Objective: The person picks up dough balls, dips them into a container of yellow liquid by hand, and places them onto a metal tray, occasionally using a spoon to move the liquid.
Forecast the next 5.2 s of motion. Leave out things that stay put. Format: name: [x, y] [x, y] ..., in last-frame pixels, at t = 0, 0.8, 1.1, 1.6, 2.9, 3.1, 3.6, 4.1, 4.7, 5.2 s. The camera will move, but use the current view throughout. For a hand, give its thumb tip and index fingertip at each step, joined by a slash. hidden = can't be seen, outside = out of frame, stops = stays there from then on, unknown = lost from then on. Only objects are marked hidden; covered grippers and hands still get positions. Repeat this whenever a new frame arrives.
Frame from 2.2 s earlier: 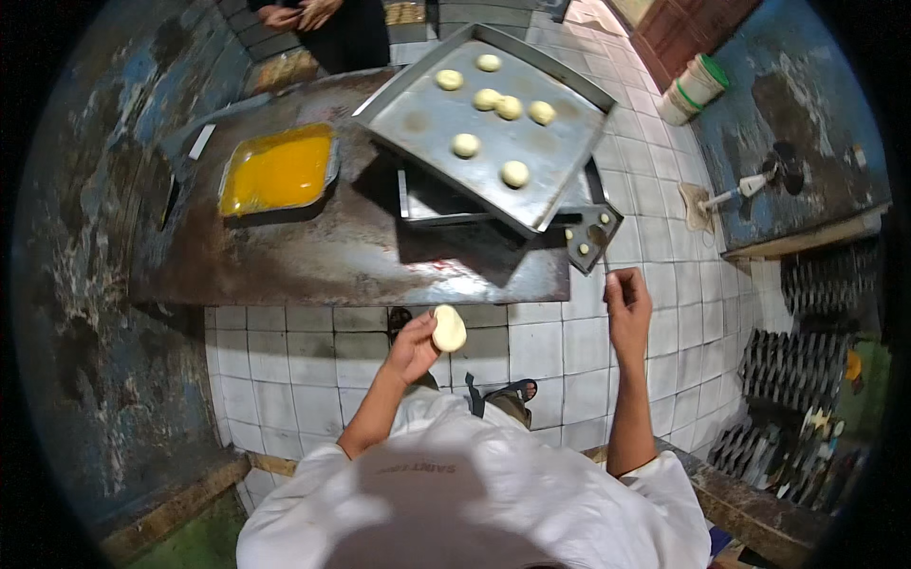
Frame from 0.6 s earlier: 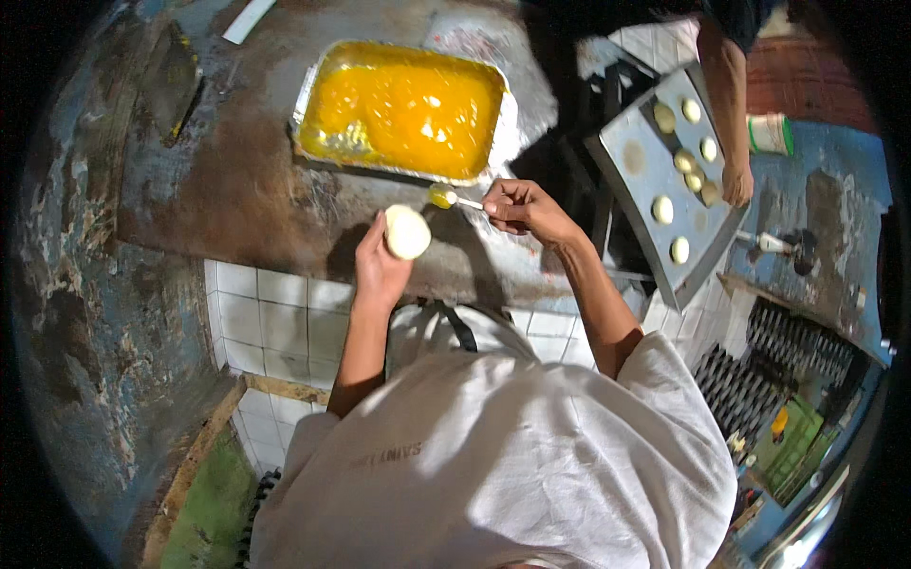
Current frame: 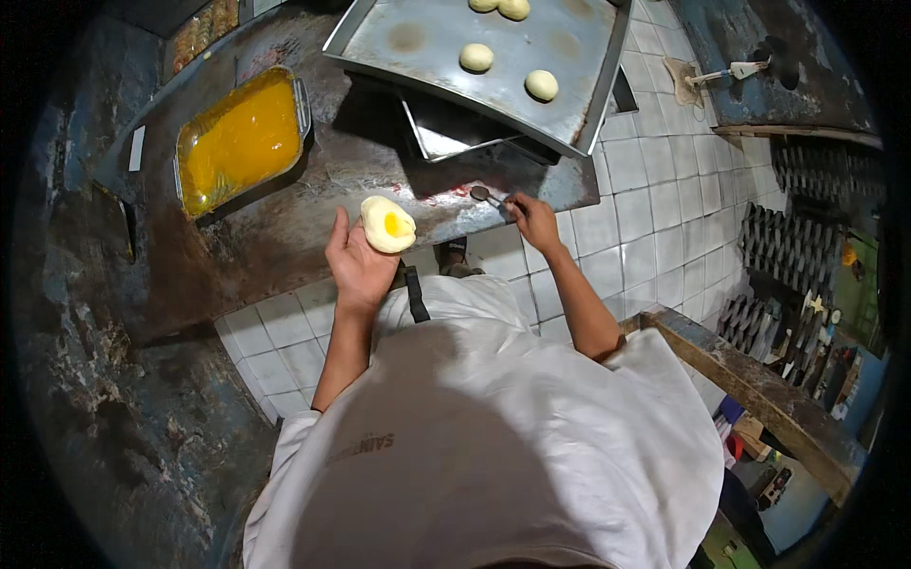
pale dough ball: [387, 225] [385, 206] [314, 200] [271, 194] [336, 194] [359, 181] [407, 112] [405, 79] [404, 44] [404, 44]
pale dough ball: [514, 7] [514, 7] [514, 7] [514, 7] [514, 7] [514, 7] [514, 7] [514, 7] [457, 111] [415, 205]
left hand: [337, 210]/[378, 198] [384, 221]/[372, 195] [321, 219]/[298, 188] [239, 203]/[247, 163] [308, 175]/[323, 174] [331, 152]/[352, 156] [348, 198]/[353, 163] [271, 333]/[271, 321] [308, 178]/[314, 165] [405, 195]/[418, 184]
right hand: [510, 205]/[510, 205] [399, 231]/[378, 179] [330, 221]/[323, 195] [254, 201]/[266, 178] [325, 185]/[335, 173] [363, 192]/[354, 163] [409, 127]/[399, 108] [371, 51]/[372, 19] outside [447, 180]/[430, 199]

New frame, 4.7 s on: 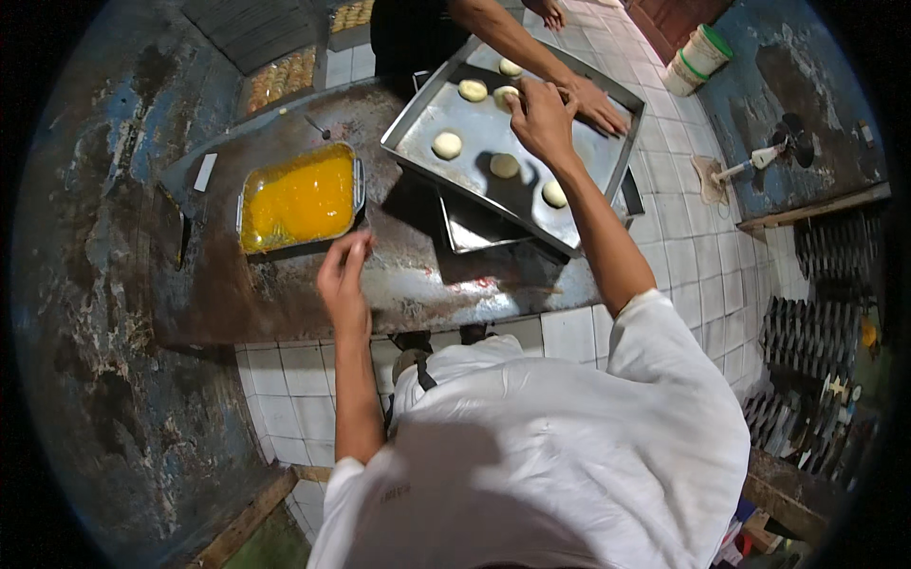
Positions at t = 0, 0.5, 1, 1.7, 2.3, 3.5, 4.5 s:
metal spoon: [521, 290] [521, 290] [507, 286] [318, 234] [364, 285] stops
pale dough ball: [488, 208] [443, 287] [350, 321] [274, 296] [309, 276] [350, 261] [299, 262]
left hand: [357, 244]/[363, 235] [431, 275]/[444, 268] [319, 299]/[335, 297] [246, 289]/[258, 282] [273, 265]/[293, 256] [326, 276]/[331, 242] [276, 258]/[291, 247]
right hand: [511, 99]/[518, 92] [470, 269]/[454, 283] [523, 299]/[520, 285] [332, 229]/[337, 228] [380, 293]/[384, 301] [351, 262]/[353, 242] [300, 283]/[284, 264]

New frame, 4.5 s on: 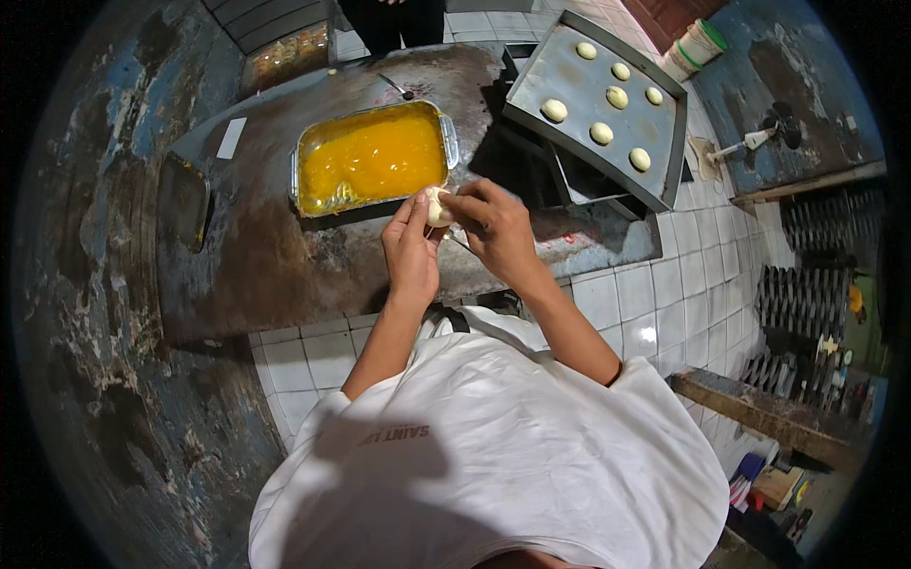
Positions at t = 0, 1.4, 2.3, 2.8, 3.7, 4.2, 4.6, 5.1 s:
metal spoon: [460, 243] [460, 243] [460, 243] [460, 243] [456, 239] [424, 185] [420, 187] [434, 208]
square metal baking tray: [604, 111] [604, 111] [615, 91] [611, 85] [606, 108] stops
pale dough ball: [436, 208] [638, 129] [655, 126] stops
pale dough ball: hidden hidden hidden hidden [440, 286] [363, 264] [365, 237] [403, 232]
left hand: [420, 198]/[434, 188] [464, 241]/[462, 235] [583, 161]/[577, 160] [586, 139]/[583, 135] [409, 277]/[417, 273] [329, 255]/[348, 246] [333, 225]/[350, 218] [372, 224]/[387, 211]
right hand: [461, 224]/[449, 200] [636, 134]/[640, 129] [638, 150]/[643, 142] [637, 145]/[642, 136] [470, 258]/[472, 245] [442, 185]/[432, 176] [442, 188]/[444, 182] [463, 210]/[473, 207]

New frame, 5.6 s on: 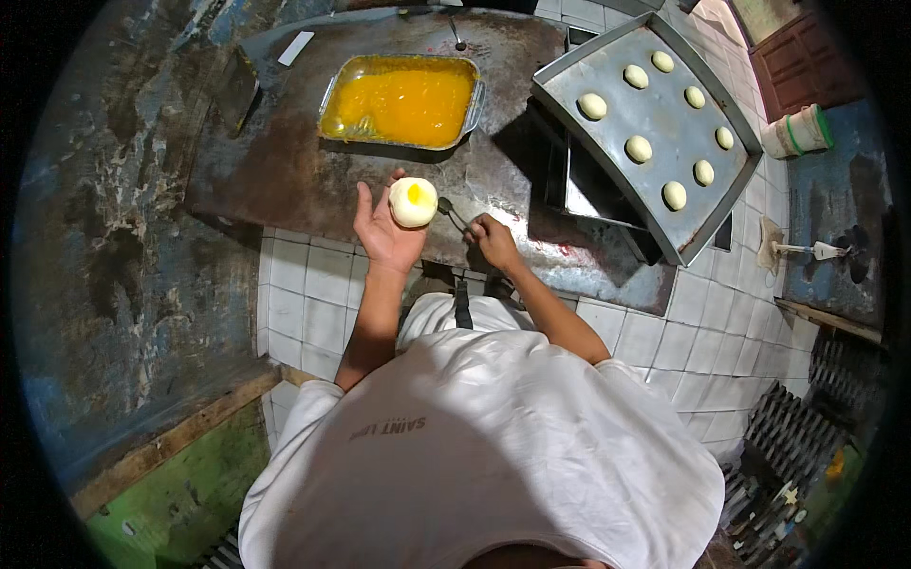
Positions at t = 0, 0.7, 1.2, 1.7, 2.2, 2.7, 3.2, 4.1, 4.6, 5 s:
pale dough ball: [413, 202] [413, 193] [366, 164] [364, 161] [351, 158] [366, 152] [446, 178] [560, 182] [606, 187] [606, 187]
pale dough ball: hidden hidden hidden hidden hidden hidden hidden [630, 129] [631, 134] [612, 164]
left hand: [356, 186]/[400, 172] [403, 219]/[404, 180] [333, 148]/[357, 141] [330, 145]/[343, 124] [305, 141]/[335, 118] [333, 147]/[352, 132] [434, 145]/[458, 156] [390, 221]/[394, 209] [443, 192]/[448, 187] [576, 164]/[588, 163]
right hand: [472, 223]/[475, 227] [428, 209]/[408, 156] [357, 177]/[366, 164] [345, 162]/[352, 152] [336, 155]/[350, 140] [347, 154]/[352, 141] [451, 177]/[467, 152] [585, 152]/[590, 124] [634, 140]/[638, 136] [652, 158]/[621, 156]

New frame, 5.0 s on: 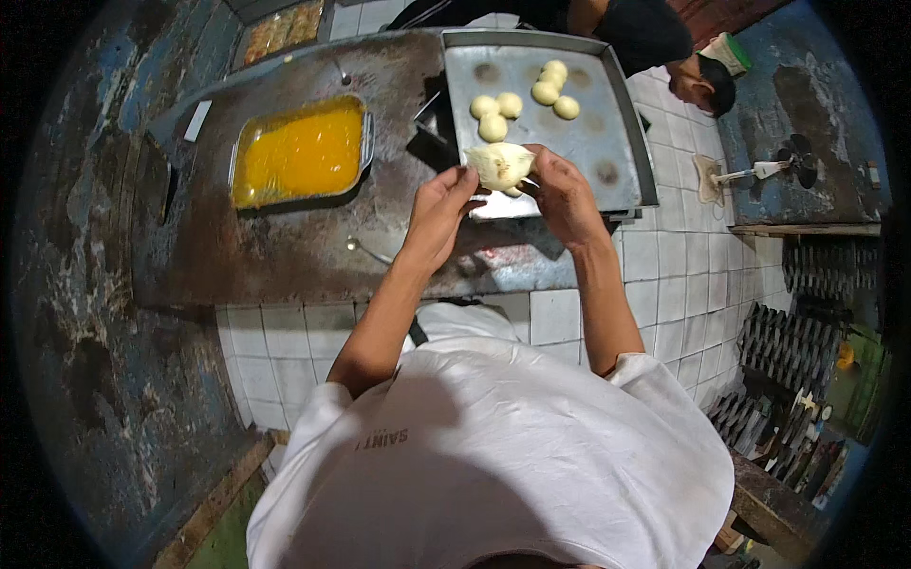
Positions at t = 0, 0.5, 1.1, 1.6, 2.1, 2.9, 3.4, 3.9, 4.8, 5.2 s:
metal spoon: [370, 253] [354, 221] [334, 180] [314, 205] [380, 249] [386, 254] stops
pale dough ball: [500, 165] [333, 244] [258, 257] [267, 233] [321, 224] [328, 228] [267, 232] [237, 233] [240, 242] [288, 225]
left hand: [466, 173]/[480, 168] [312, 242]/[334, 225] [245, 249]/[261, 244] [257, 228]/[274, 220] [279, 210]/[327, 199] [341, 241]/[325, 206] [268, 236]/[273, 209] [226, 228]/[244, 212] [236, 223]/[254, 213] [279, 212]/[297, 209]
right hand: [543, 145]/[512, 152] [381, 232]/[382, 246] [359, 182]/[351, 177] [328, 210]/[337, 208] [383, 246]/[391, 241] [349, 243]/[341, 225] [282, 232]/[299, 209] [254, 228]/[266, 205] [253, 239]/[255, 223] [296, 219]/[307, 212]

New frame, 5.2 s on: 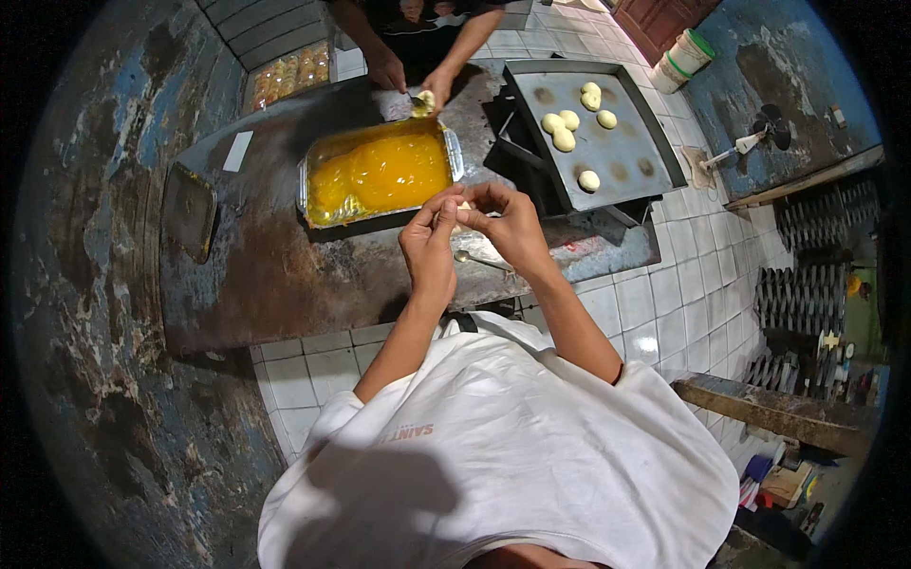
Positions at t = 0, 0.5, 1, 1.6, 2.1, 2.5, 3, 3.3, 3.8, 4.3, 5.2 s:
metal spoon: [481, 262] [481, 262] [481, 262] [481, 262] [481, 262] [481, 262] [465, 250] [420, 196] [424, 203] [469, 255] [517, 264]
pale dough ball: [463, 209] [538, 206] [622, 174] stops
pale dough ball: [606, 119] [606, 119] [606, 119] [606, 119] [589, 131] [526, 199] [402, 272] [365, 271] [372, 255] [437, 238] [484, 238]
left hand: [445, 201]/[460, 198] [523, 180]/[537, 188] [571, 208]/[563, 197] [406, 306]/[401, 299] [539, 177]/[531, 167] [520, 188]/[522, 185] [381, 271]/[390, 259] [338, 270]/[349, 261] [348, 252]/[356, 247] [411, 234]/[424, 223] [489, 258]/[468, 224]
right hand: [462, 207]/[469, 201] [539, 206]/[539, 188] [616, 193]/[618, 176] [589, 151]/[591, 127] [603, 126]/[594, 129] [533, 176]/[533, 186] [486, 264]/[480, 247] [437, 196]/[434, 193] [438, 199]/[443, 196] [474, 261]/[481, 261] [506, 248]/[495, 214]

